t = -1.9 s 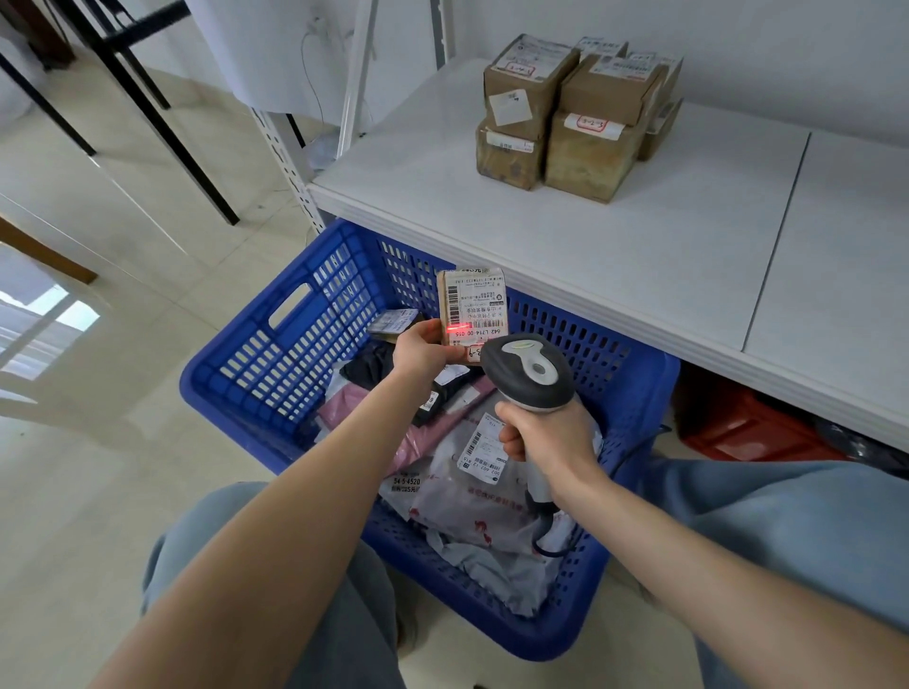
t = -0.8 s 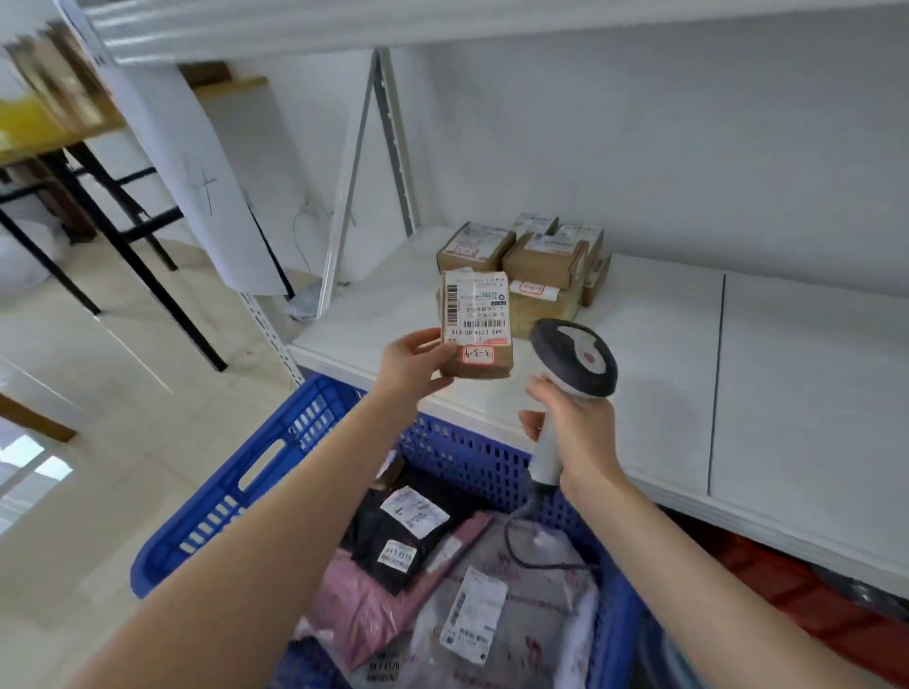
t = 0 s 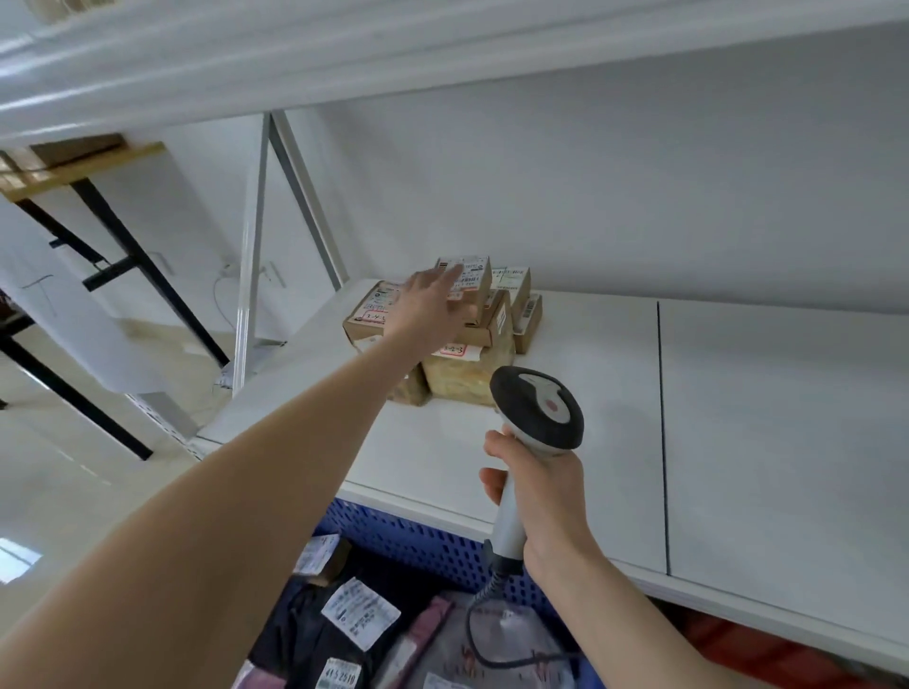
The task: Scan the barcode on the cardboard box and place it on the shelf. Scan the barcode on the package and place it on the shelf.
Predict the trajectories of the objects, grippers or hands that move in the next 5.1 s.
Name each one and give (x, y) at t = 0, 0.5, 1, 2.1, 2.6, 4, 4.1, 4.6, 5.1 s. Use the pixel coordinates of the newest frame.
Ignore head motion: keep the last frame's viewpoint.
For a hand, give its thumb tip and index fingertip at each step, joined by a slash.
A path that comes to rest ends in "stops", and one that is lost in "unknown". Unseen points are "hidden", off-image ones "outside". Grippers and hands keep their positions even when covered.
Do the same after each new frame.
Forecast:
handheld barcode scanner: (533, 429) (532, 432) (502, 470) (442, 641) (444, 685) outside outside outside outside
black plastic mailer: (352, 622) (352, 622) (352, 622) (360, 637) outside (370, 615) (375, 610) (387, 593) (388, 592)
left hand: (471, 302)/(458, 258) (485, 352)/(476, 284) (423, 431)/(412, 367) outside outside outside outside outside outside
right hand: (483, 439)/(491, 436) (484, 442)/(493, 438) (460, 476)/(462, 484) (414, 650)/(414, 663) outside outside outside outside outside

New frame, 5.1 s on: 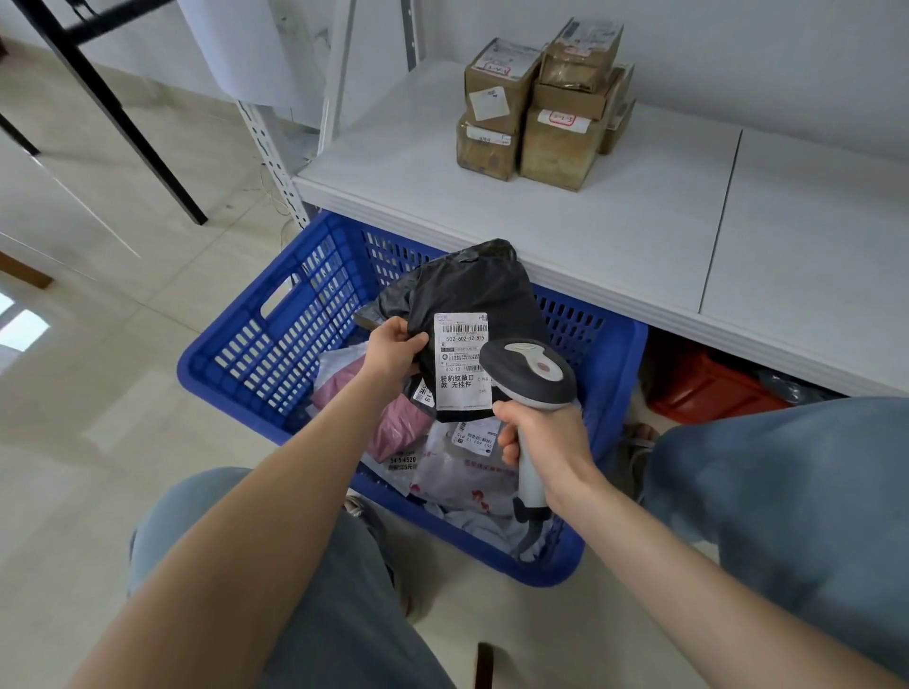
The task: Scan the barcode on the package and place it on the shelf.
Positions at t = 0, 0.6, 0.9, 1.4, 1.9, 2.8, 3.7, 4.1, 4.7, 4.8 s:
handheld barcode scanner: (528, 393) (593, 311) (741, 259) (781, 240) (803, 247) (538, 334) (501, 346) (563, 277) (660, 301) (673, 297)
black plastic mailer: (459, 327) (520, 268) (617, 224) (645, 226) (662, 208) (677, 206) stops
pink plastic mailer: (391, 419) (391, 419) (391, 419) (391, 419) (406, 397) (429, 366) (401, 363) (439, 296) (589, 311) (660, 299)
left hand: (423, 341)/(412, 338) (471, 262)/(462, 263) (608, 180)/(609, 178) (649, 273)/(655, 238) (657, 251)/(660, 224) (416, 379)/(376, 370) (351, 346)/(349, 350) (363, 264)/(367, 266) (398, 254)/(343, 235) (417, 305)/(379, 303)
right hand: (495, 410)/(496, 428) (553, 324)/(554, 342) (693, 267)/(694, 273) (741, 238)/(742, 243) (765, 244)/(763, 249) (513, 335)/(513, 338) (475, 350)/(478, 353) (526, 290)/(537, 294) (608, 301)/(623, 308) (615, 294)/(628, 299)

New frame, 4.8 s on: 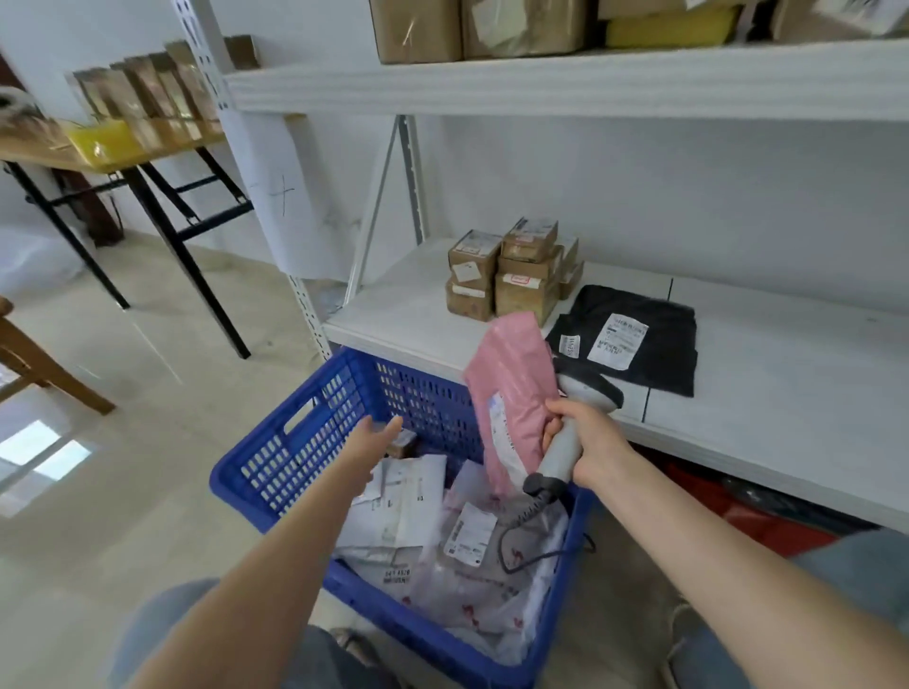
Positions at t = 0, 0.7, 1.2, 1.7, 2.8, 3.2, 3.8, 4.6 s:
handheld barcode scanner: (579, 405) (614, 407) (606, 435) (571, 501) (583, 495) (591, 486) (677, 379) (693, 349)
pink plastic mailer: (513, 401) (493, 400) (466, 420) (484, 420) (494, 410) (499, 405) (581, 351) (628, 336)
left hand: (402, 416)/(375, 416) (444, 433)/(438, 442) (404, 441)/(407, 440) (423, 446)/(423, 442) (435, 438)/(432, 433) (443, 431)/(437, 427) (539, 355)/(545, 357) (616, 368)/(625, 335)
right hand: (541, 404)/(547, 407) (575, 406)/(580, 408) (566, 431)/(568, 436) (538, 517)/(537, 532) (553, 512)/(554, 532) (559, 505)/(560, 523) (644, 389)/(645, 398) (663, 349)/(662, 356)

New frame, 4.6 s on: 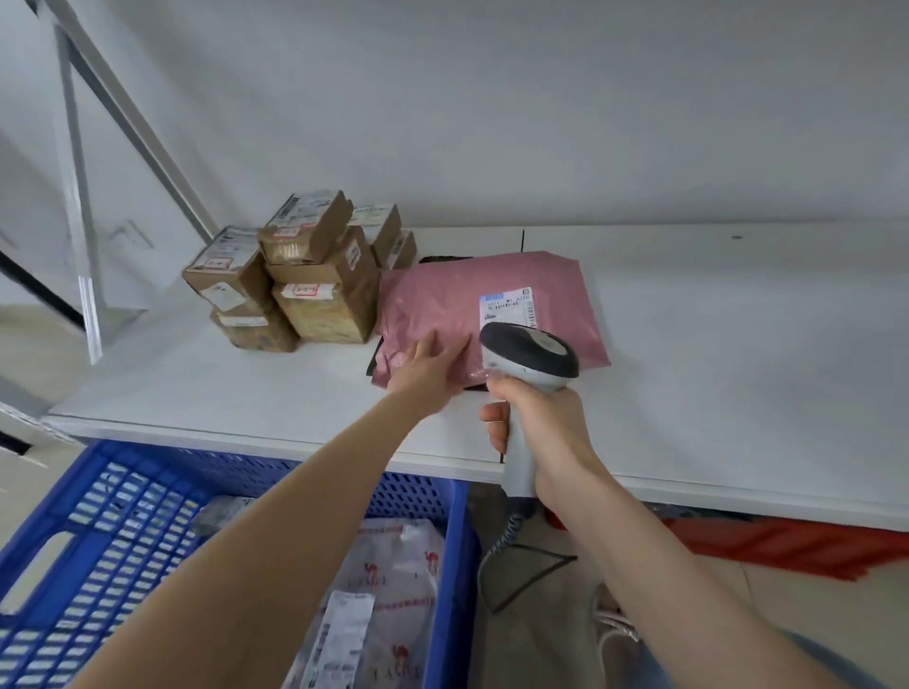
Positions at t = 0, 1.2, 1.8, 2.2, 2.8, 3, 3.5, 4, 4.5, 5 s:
handheld barcode scanner: (527, 374) (314, 563) (333, 569) (325, 558) (275, 546) (274, 540) (260, 545) outside outside outside
pink plastic mailer: (487, 315) (505, 291) stops
translucent white bag with red print: (376, 604) (376, 604) (315, 631) (226, 624) (217, 660) (196, 673) (242, 668) (259, 646) (330, 634) (323, 652)
left hand: (461, 385)/(465, 335) (264, 641)/(238, 615) (245, 628)/(238, 641) (115, 613)/(83, 640) (144, 581)/(162, 533) outside outside (110, 664)/outside (182, 675)/(186, 678) (184, 676)/(191, 677)
right hand: (487, 381)/(486, 394) (284, 572)/(290, 578) (301, 578)/(307, 584) (278, 609)/(288, 598) (244, 600)/(257, 578) (260, 608)/(256, 588) (238, 618)/(226, 594) outside outside outside

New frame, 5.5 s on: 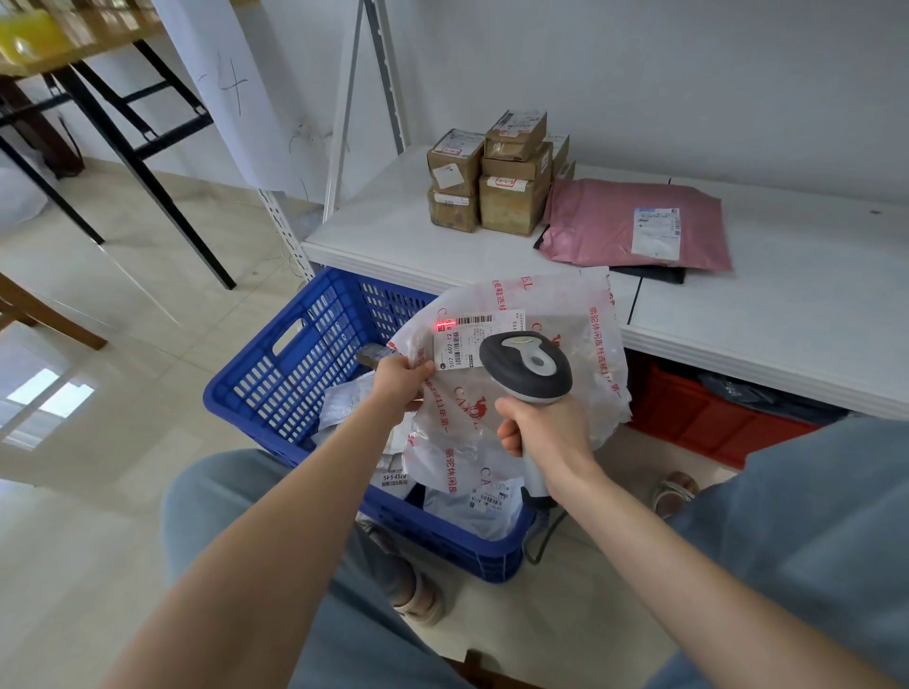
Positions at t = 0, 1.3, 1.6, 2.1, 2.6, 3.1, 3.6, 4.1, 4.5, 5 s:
handheld barcode scanner: (528, 384) (598, 287) (686, 217) (708, 224) (708, 229) (601, 283) (477, 372) (487, 395) (499, 383) (495, 350)
translucent white bag with red print: (508, 375) (531, 293) (601, 230) (628, 257) (616, 232) (645, 222) stops
light gray plastic mailer: (476, 510) (476, 510) (476, 510) (476, 510) (476, 510) (476, 510) (476, 510) (471, 461) (481, 462) (460, 391)
left hand: (431, 364)/(429, 372) (470, 257)/(464, 269) (558, 166)/(555, 176) (636, 264)/(636, 203) (626, 253)/(639, 209) (516, 300)/(518, 272) (412, 405)/(403, 390) (454, 445)/(440, 423) (464, 441)/(448, 414) (436, 369)/(435, 371)
right hand: (499, 407)/(497, 420) (560, 301)/(570, 303) (647, 223)/(659, 222) (673, 227)/(682, 227) (677, 225)/(682, 229) (573, 273)/(571, 291) (455, 369)/(461, 380) (468, 396)/(474, 406) (477, 381)/(483, 392) (472, 352)/(477, 360)

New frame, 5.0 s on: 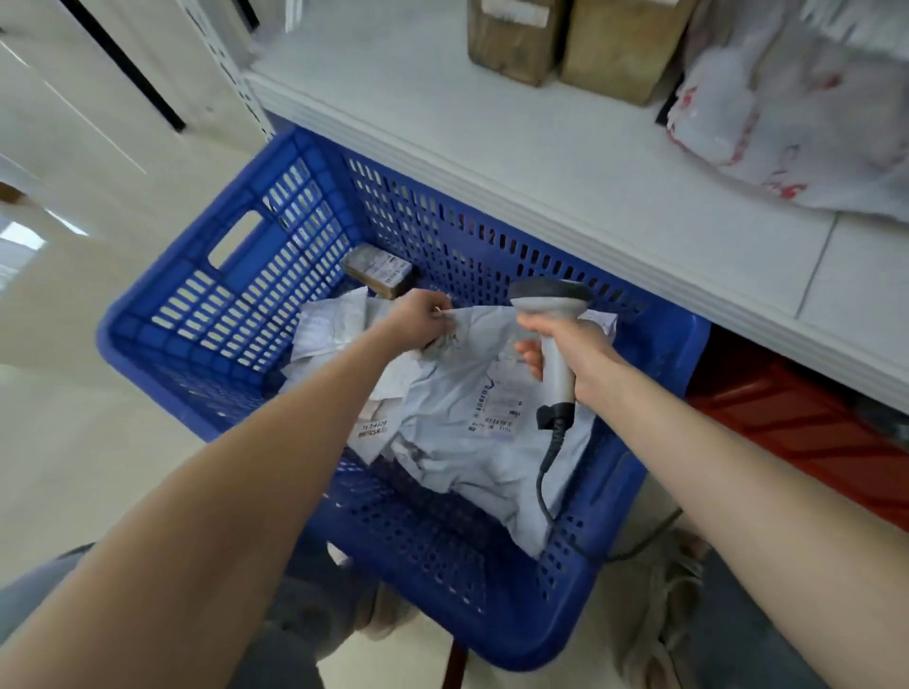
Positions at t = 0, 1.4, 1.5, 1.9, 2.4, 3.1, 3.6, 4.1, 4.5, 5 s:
handheld barcode scanner: (552, 322) outside outside outside outside outside outside outside outside outside
light gray plastic mailer: (490, 412) (557, 297) (608, 303) (668, 344) (702, 334) (673, 429) (701, 442) (718, 453) (734, 441) outside
left hand: (449, 321)/(448, 325) (343, 256)/(311, 243) (324, 230)/(334, 255) (347, 258)/(345, 238) (520, 272)/(472, 276) (461, 295)/(454, 323) (501, 307)/(486, 351) (520, 328)/(512, 353) (531, 306)/(523, 339) outside
right hand: (512, 321)/(519, 333) (830, 259)/(882, 259) (868, 260)/outside outside outside outside (796, 649)/outside outside (812, 688)/outside outside

